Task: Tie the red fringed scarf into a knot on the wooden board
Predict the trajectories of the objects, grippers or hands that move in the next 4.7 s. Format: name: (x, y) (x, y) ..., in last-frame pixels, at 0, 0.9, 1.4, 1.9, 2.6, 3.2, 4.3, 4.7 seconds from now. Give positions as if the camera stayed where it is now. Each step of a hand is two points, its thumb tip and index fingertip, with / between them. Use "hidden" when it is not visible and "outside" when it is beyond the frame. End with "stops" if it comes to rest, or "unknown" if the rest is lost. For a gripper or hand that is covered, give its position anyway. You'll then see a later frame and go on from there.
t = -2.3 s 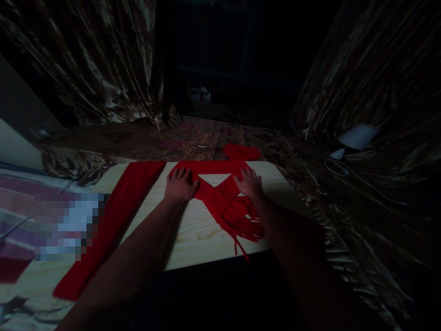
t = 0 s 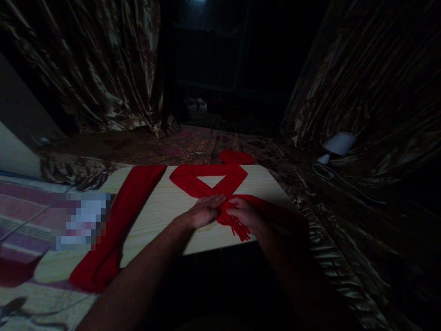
right hand: (226, 211)/(226, 206) (241, 216)/(242, 218) (228, 225)/(224, 216) (244, 237)/(245, 239) (229, 221)/(231, 224) (227, 212)/(229, 204) (232, 242)/(226, 241) (249, 214)/(241, 207)

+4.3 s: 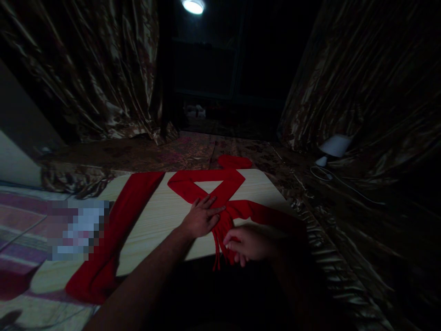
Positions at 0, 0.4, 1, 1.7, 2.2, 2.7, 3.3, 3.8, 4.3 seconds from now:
left hand: (216, 217)/(224, 207) (215, 218)/(227, 209) (214, 221)/(228, 214) (214, 219)/(227, 209) (215, 218)/(225, 205) (215, 219)/(226, 206) (215, 220)/(228, 211) (215, 221)/(228, 215) (224, 221)/(232, 209)
right hand: (228, 246)/(223, 246) (246, 218)/(238, 211) (241, 213)/(238, 216) (224, 224)/(228, 214) (228, 210)/(230, 216) (223, 215)/(226, 215) (236, 234)/(245, 228) (236, 223)/(234, 221) (250, 217)/(246, 216)

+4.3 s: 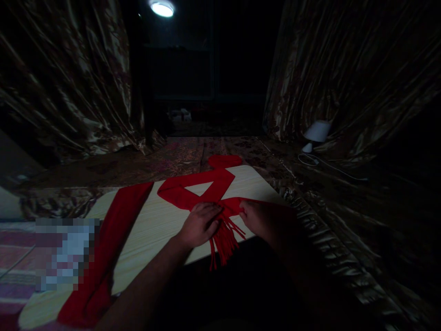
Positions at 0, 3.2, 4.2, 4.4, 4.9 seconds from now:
red fringed scarf: (209, 200) (202, 202) (194, 205) stops
left hand: (217, 220)/(223, 207) (216, 234)/(215, 208) unknown
right hand: (241, 213)/(239, 212) (224, 200)/(219, 198) (203, 213)/(203, 211) (201, 226)/(202, 213) (211, 212)/(203, 206)

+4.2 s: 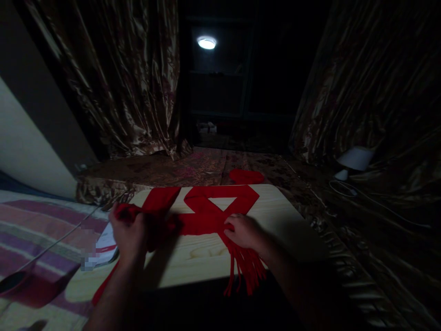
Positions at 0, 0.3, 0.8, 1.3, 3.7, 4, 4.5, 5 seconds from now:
right hand: (226, 229)/(225, 226) (222, 243)/(224, 229) (233, 229)/(225, 222) (232, 226)/(227, 222) (235, 234)/(235, 225) (238, 236)/(237, 227) (235, 224)/(237, 220) (235, 228)/(244, 227)

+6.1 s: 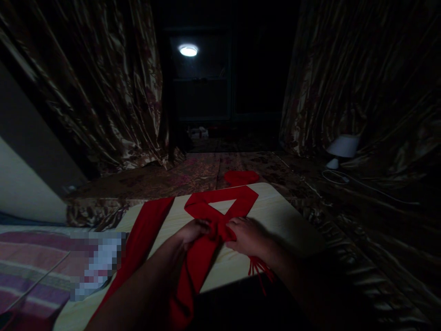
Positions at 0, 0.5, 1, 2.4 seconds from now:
right hand: (228, 244)/(226, 230) (226, 244)/(225, 227) (233, 227)/(229, 224) (238, 234)/(231, 230)

